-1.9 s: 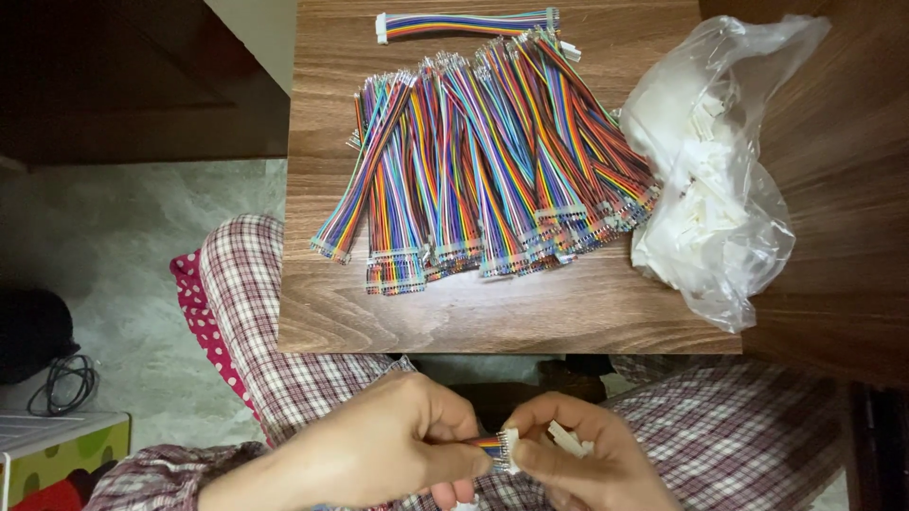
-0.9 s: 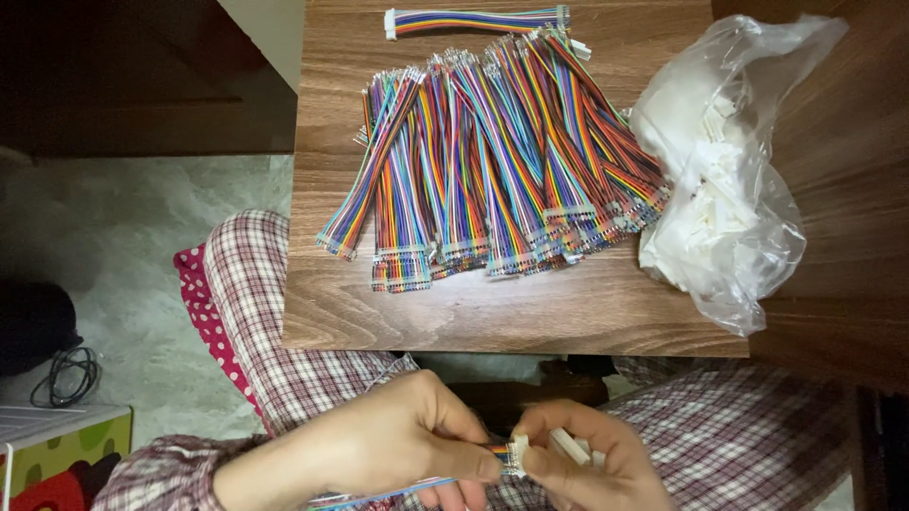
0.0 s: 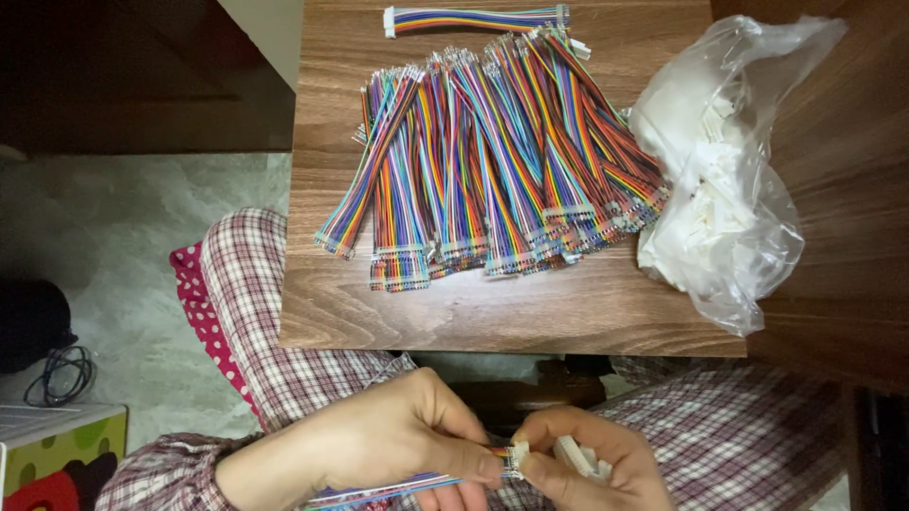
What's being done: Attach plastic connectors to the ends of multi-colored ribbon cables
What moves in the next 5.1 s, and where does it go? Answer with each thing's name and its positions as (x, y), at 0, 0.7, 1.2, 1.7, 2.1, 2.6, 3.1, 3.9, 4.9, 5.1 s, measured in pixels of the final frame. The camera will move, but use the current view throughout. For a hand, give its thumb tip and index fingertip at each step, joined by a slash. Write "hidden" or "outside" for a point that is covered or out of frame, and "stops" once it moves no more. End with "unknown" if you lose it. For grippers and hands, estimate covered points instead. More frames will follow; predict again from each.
rainbow ribbon cable: (496, 454) (496, 442) (497, 441) (499, 439) (498, 437) (489, 440) (495, 432) (500, 417) (509, 418) (511, 419)
white plastic connector: (520, 457) (518, 441) (522, 442) (518, 440) (522, 437) (510, 435) (517, 433) (525, 419) stops
handful of white plastic connectors: (579, 457) (581, 454) (578, 438) (573, 438) (576, 435) (564, 443) (567, 434) (575, 426) stops
left hand: (502, 472)/(489, 500) (502, 451)/(477, 488) (501, 449)/(461, 482) (500, 452)/(462, 474) (490, 449)/(450, 479) (486, 450)/(450, 488) (494, 441)/(452, 470) (496, 431)/(477, 425) (505, 431)/(490, 431) (509, 433)/(495, 428)
right hand: (525, 463)/(518, 447) (519, 441)/(520, 433) (529, 440)/(520, 428) (522, 436)/(514, 425) (523, 432)/(517, 421) (508, 437)/(506, 428) (521, 423)/(510, 422) (530, 413)/(526, 404) stops

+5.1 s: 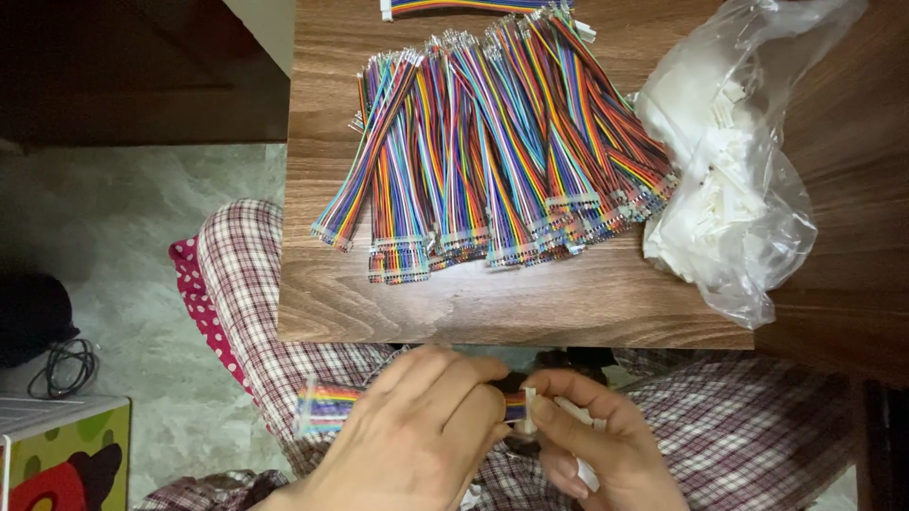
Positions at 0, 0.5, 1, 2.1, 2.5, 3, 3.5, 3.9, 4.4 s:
rainbow ribbon cable: (511, 406) (363, 380) (513, 406) (509, 406) (458, 403) (475, 369) (485, 375) (470, 386) (438, 418)
white plastic connector: (530, 409) (525, 409) (538, 406) (536, 406) (532, 332) (486, 264) (489, 262) (470, 280) (477, 296)
handful of white plastic connectors: (579, 417) (576, 417) (592, 414) (593, 417) (614, 406) (549, 429) (553, 431) (538, 452) (648, 333)
left hand: (510, 419)/(495, 414) (491, 421)/(499, 412) (496, 433)/(493, 420) (510, 430)/(508, 406) (477, 388)/(485, 348) (490, 364)/(466, 288) (478, 367)/(477, 332) (480, 354)/(486, 354) (480, 360)/(481, 365)
right hand: (535, 404)/(529, 394) (532, 404)/(521, 395) (547, 402)/(530, 385) (545, 402)/(525, 386) (607, 338)/(571, 338) (485, 421)/(481, 424) (496, 415)/(504, 425) (480, 440)/(482, 450) (604, 301)/(597, 305)

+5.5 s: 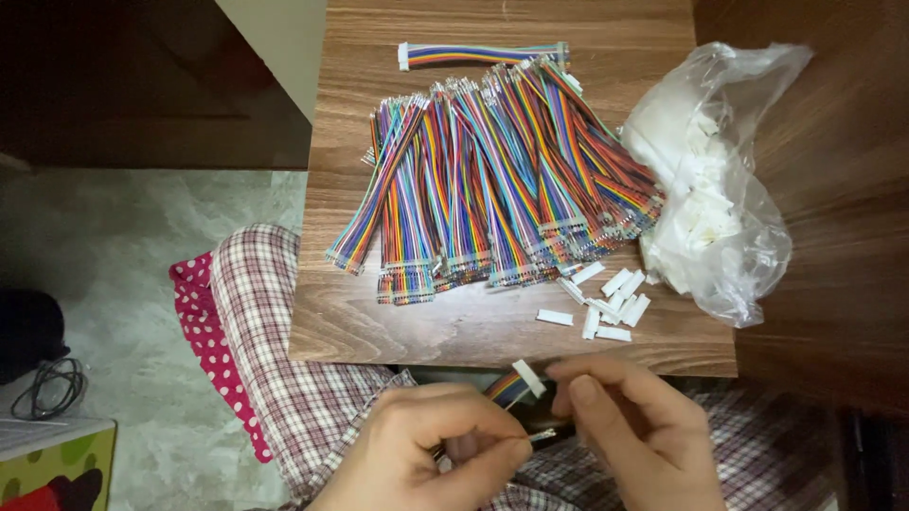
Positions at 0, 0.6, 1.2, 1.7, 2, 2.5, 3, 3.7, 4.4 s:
rainbow ribbon cable: (500, 393) (506, 392) (510, 396) (493, 396) (501, 433) (505, 436) (505, 440) (501, 427) (506, 418)
white plastic connector: (528, 376) (533, 378) (533, 378) (519, 379) (530, 428) (531, 436) (530, 441) (519, 421) (533, 421)
left hand: (526, 445)/(516, 453) (525, 440)/(522, 455) (521, 439)/(518, 453) (510, 450)/(498, 464) (514, 484)/(496, 498) (488, 469)/(481, 484) (487, 473)/(473, 488) (491, 445)/(479, 462) (494, 427)/(482, 450)
right hand: (577, 386)/(553, 375) (555, 428)/(537, 443) (553, 425)/(535, 421) (568, 397)/(544, 378) (525, 409)/(522, 457) (535, 417)/(549, 465) (534, 430)/(547, 467) (522, 418)/(529, 465) (537, 403)/(545, 461)

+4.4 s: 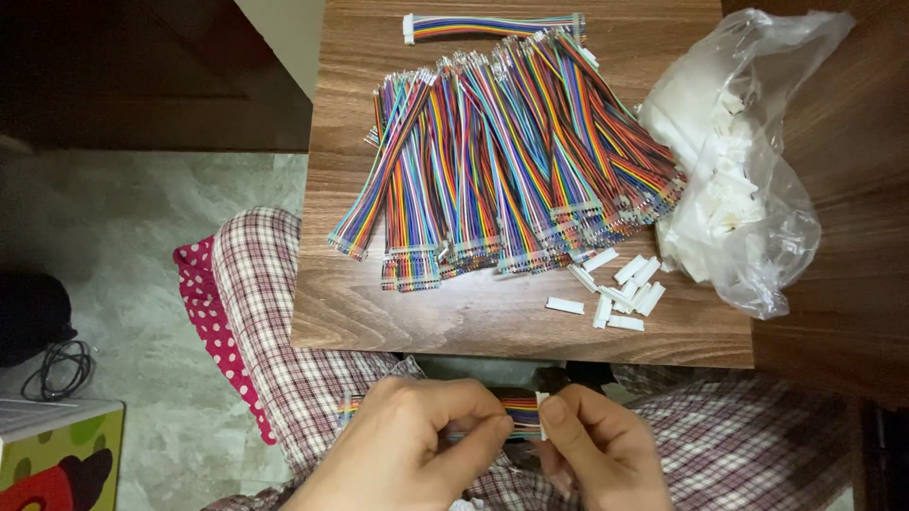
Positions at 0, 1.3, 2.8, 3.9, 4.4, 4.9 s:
rainbow ribbon cable: (514, 412) (373, 293) stops
white plastic connector: (543, 414) (506, 305) stops
rainbow ribbon cable: (384, 165) (384, 160) (494, 325) (502, 375) (519, 392) (510, 385)
left hand: (503, 423)/(491, 446) (370, 225)/(346, 211) (483, 260)/(507, 258) (565, 325)/(568, 334) (567, 335)/(573, 342) (564, 334)/(568, 344)
right hand: (546, 397)/(554, 456) (531, 356)/(515, 324) (514, 414)/(497, 417) (592, 276)/(537, 288) unknown

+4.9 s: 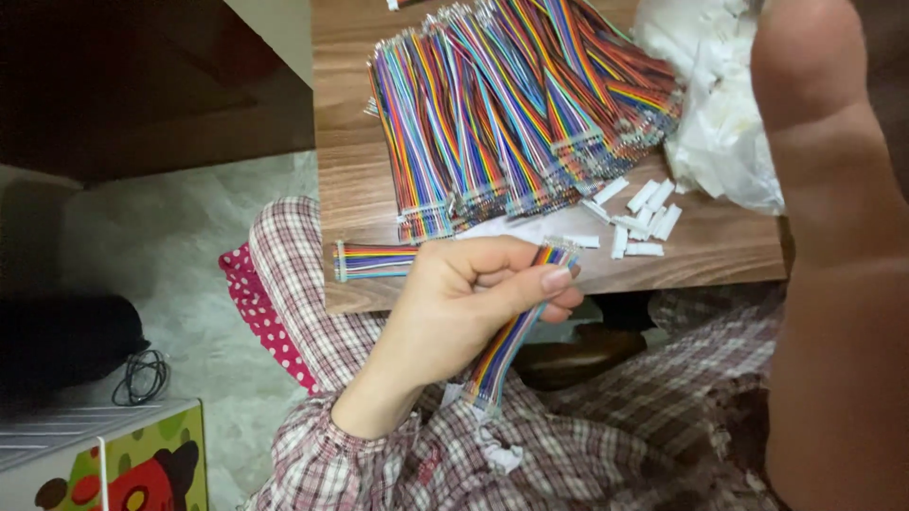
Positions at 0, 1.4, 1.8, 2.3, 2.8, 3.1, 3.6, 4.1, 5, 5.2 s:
rainbow ribbon cable: (511, 334) (502, 283) (510, 294) (507, 273) (488, 258) (478, 263) (453, 288) (451, 294) (439, 296) (440, 296)
white plastic connector: hidden hidden hidden hidden hidden (568, 220) (564, 216) (570, 232) (556, 237) (559, 241)
left hand: (561, 282)/(570, 292) (549, 228)/(555, 254) (570, 249)/(581, 258) (571, 223)/(592, 228) (537, 205)/(558, 203) (532, 225)/(556, 225) (531, 254)/(545, 266) (526, 272)/(523, 292) (517, 274)/(512, 288) (515, 274)/(509, 287)

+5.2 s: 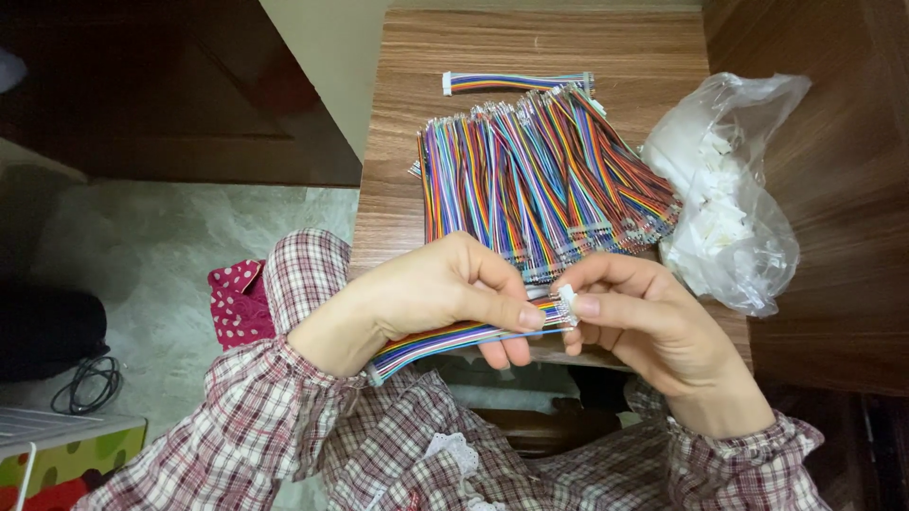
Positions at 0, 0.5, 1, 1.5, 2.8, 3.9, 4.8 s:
rainbow ribbon cable: (466, 334) (467, 334) (466, 344) (464, 343) (453, 343) (452, 344) (445, 349)
white plastic connector: (570, 302) (577, 308) (559, 305) (558, 301) (555, 312) (548, 310) (539, 310)
left hand: (536, 324)/(526, 335) (540, 320)/(533, 337) (535, 327)/(534, 344) (532, 329)/(528, 344) (520, 331)/(518, 348) (526, 329)/(520, 345) (522, 334)/(509, 352)
right hand: (579, 307)/(566, 293) (576, 294)/(558, 291) (564, 296)/(559, 306) (571, 305)/(555, 277) (565, 315)/(544, 293) (560, 315)/(540, 288) (549, 319)/(536, 295)

